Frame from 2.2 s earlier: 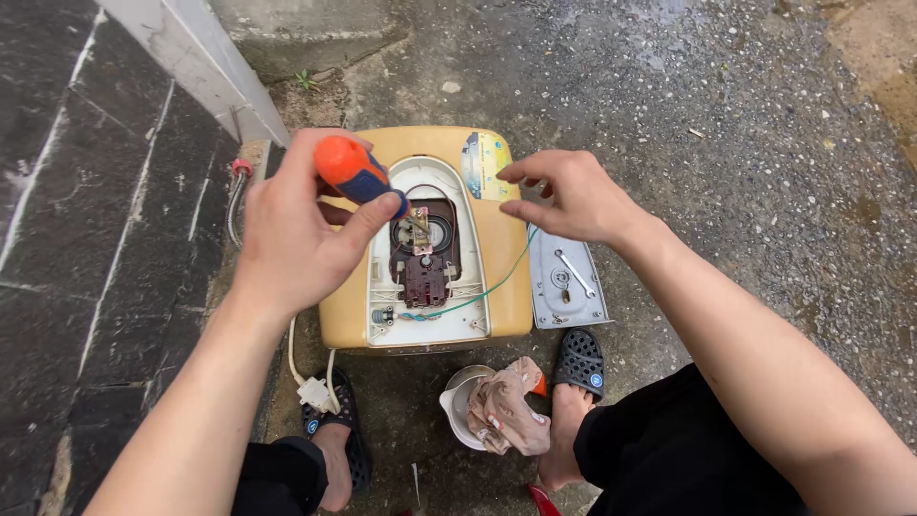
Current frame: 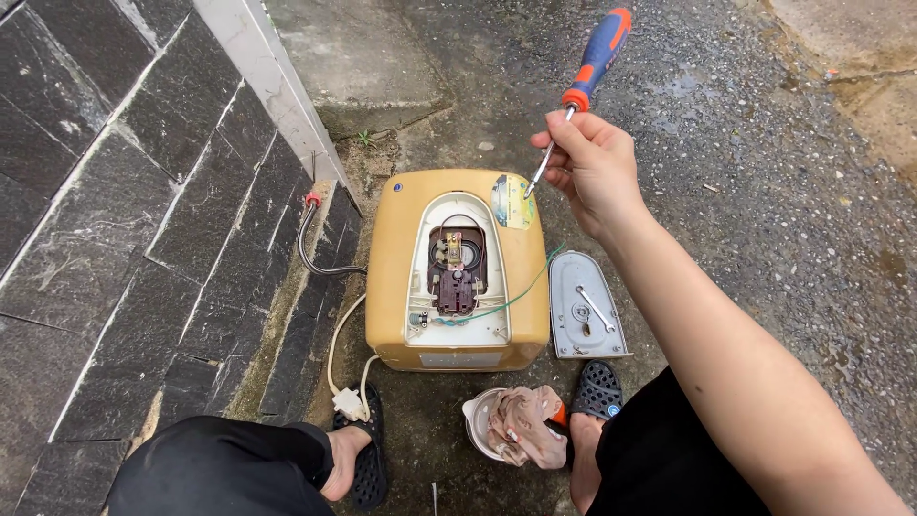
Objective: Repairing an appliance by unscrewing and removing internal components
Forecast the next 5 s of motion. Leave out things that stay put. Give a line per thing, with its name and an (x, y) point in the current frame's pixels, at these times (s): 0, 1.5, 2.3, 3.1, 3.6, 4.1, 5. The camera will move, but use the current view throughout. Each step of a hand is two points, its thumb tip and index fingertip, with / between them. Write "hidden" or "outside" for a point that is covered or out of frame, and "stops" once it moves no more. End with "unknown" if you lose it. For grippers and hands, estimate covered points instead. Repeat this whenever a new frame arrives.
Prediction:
orange and blue screwdriver: (585, 83) (541, 172) (474, 237) (492, 235) (522, 219) (504, 240) (424, 286)
right hand: (550, 113)/(546, 122) (490, 163)/(486, 193) (441, 253)/(447, 259) (468, 267)/(462, 255) (503, 262)/(496, 239) (486, 270)/(481, 248) (424, 309)/(431, 298)

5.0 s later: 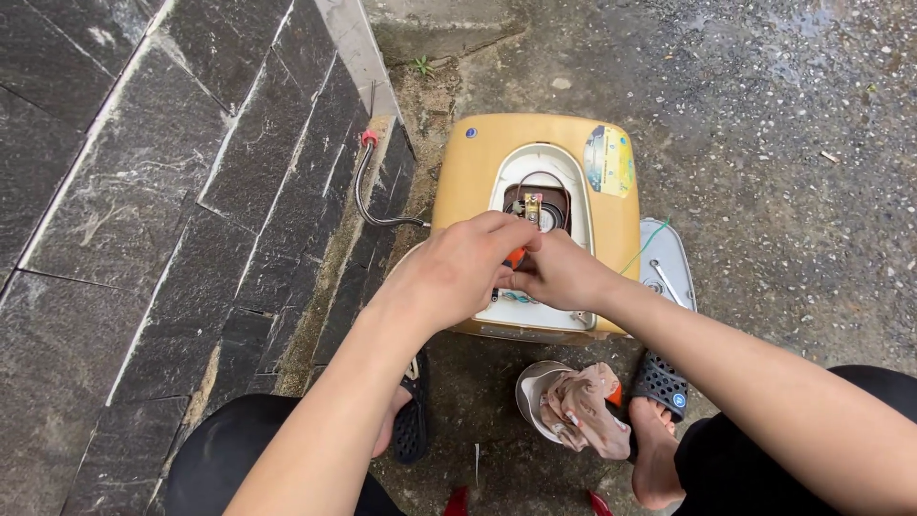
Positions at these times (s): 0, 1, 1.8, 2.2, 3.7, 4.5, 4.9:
orange and blue screwdriver: (514, 258) (518, 247) (542, 256) (533, 260) (567, 249) (438, 143) (442, 142)
left hand: (505, 269)/(536, 245) (518, 254)/(545, 228) (542, 270)/(566, 241) (530, 268)/(550, 248) (574, 264)/(594, 234) (440, 152)/(432, 119) (443, 150)/(437, 120)
right hand: (505, 280)/(513, 268) (513, 268)/(510, 242) (530, 274)/(533, 253) (522, 277)/(524, 257) (556, 262)/(556, 258) (531, 304)/(525, 234) (536, 298)/(531, 245)

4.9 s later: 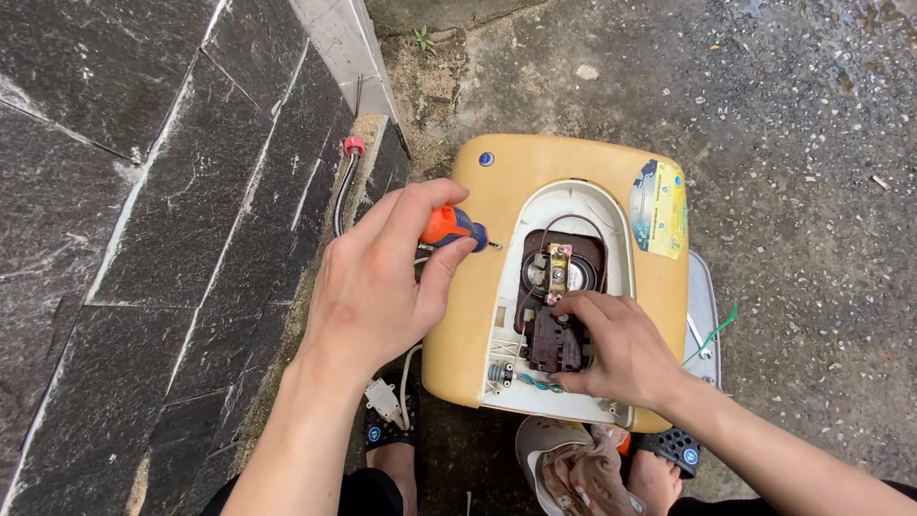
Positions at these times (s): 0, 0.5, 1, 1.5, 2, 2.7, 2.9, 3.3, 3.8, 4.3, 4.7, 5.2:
orange and blue screwdriver: (460, 229) (500, 252) (545, 255) (554, 260) (573, 261) (587, 256) (597, 261) (620, 236) (597, 206) (634, 206) (630, 216) (610, 210)
left hand: (462, 241)/(455, 196) (502, 263)/(494, 216) (545, 267)/(546, 225) (551, 273)/(557, 233) (567, 273)/(576, 240) (582, 271)/(597, 233) (586, 274)/(632, 239) (611, 256)/(648, 213) (646, 243)/(587, 194) (657, 239)/(638, 178) (656, 239)/(652, 168) (623, 235)/(625, 189)
right hand: (558, 382)/(556, 313) (604, 308)/(620, 245) (562, 295)/(586, 299) (560, 266)/(572, 244) (555, 258)/(554, 246) (553, 253)/(546, 248) (563, 254)/(565, 256) (564, 241)/(565, 247) (590, 229)/(591, 201) (615, 233)/(656, 135) (616, 242)/(681, 125) (628, 243)/(645, 117)

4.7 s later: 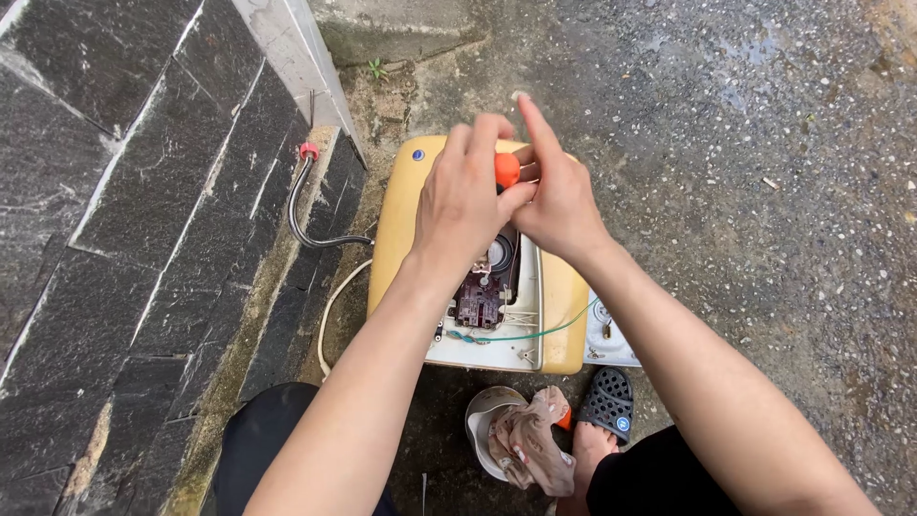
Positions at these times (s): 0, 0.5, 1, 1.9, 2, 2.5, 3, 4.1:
orange and blue screwdriver: (504, 173) (485, 166) (500, 164) (473, 168) (471, 171) (466, 182) (465, 176) (509, 178)
left hand: (526, 191)/(509, 133) (499, 186)/(488, 146) (496, 173)/(505, 148) (493, 182)/(467, 150) (493, 183)/(464, 151) (487, 181)/(457, 150) (485, 173)/(456, 146) (525, 202)/(503, 166)
right hand: (502, 198)/(529, 103) (506, 195)/(497, 95) (520, 187)/(507, 93) (535, 160)/outside (648, 203)/outside outside/(816, 492) unknown

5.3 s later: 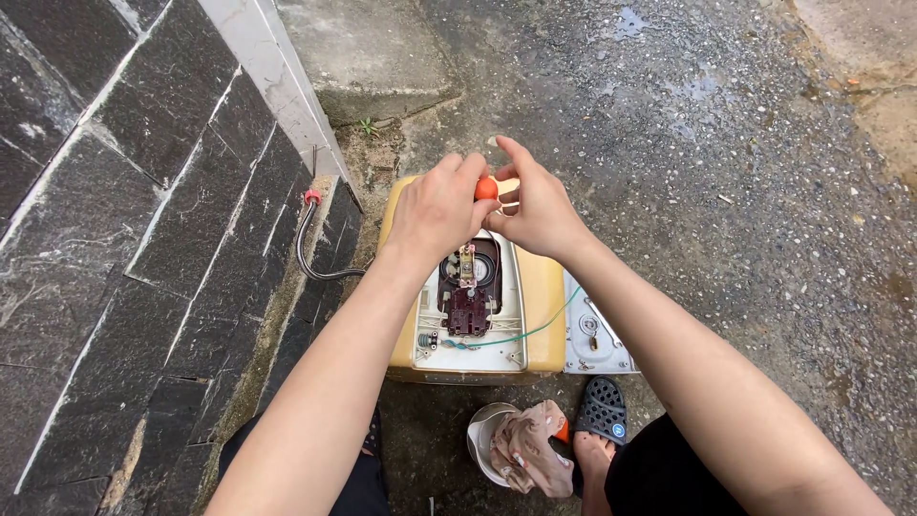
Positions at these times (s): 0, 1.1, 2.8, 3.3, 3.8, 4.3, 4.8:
orange and blue screwdriver: (484, 193) (472, 201) (472, 198) (470, 189) (466, 185) (465, 184) (472, 186)
left hand: (489, 207)/(479, 183) (501, 204)/(461, 190) (495, 190)/(461, 190) (492, 189)/(464, 185) (475, 195)/(476, 167) (488, 185)/(453, 174) (488, 196)/(473, 168)
right hand: (485, 221)/(502, 140) (484, 227)/(479, 149) unknown

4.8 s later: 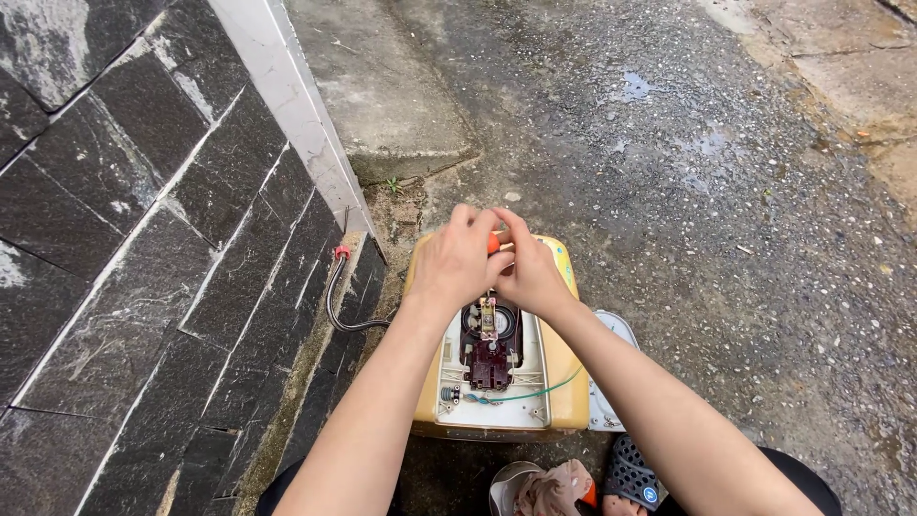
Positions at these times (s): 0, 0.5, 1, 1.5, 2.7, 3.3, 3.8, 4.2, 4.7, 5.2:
orange and blue screwdriver: (493, 248) (490, 250) hidden hidden (443, 254) (405, 268) (380, 264) (413, 280) (413, 274) (397, 272)
left hand: (508, 258)/(494, 233) (500, 265)/(491, 229) (489, 229)/(452, 253) (477, 246)/(459, 247) (415, 213)/(415, 237) (389, 233)/(383, 252) (367, 230)/(358, 251) (408, 246)/(396, 262) (410, 242)/(398, 258) (394, 239)/(381, 257)
right hand: (489, 272)/(496, 210) (488, 275)/(497, 208) (485, 317)/(488, 304) (483, 297)/(485, 293) (615, 312)/(621, 303) (494, 318)/(500, 323) (504, 300)/(508, 305) (493, 321)/(499, 338) (486, 320)/(495, 315) (492, 321)/(497, 320)

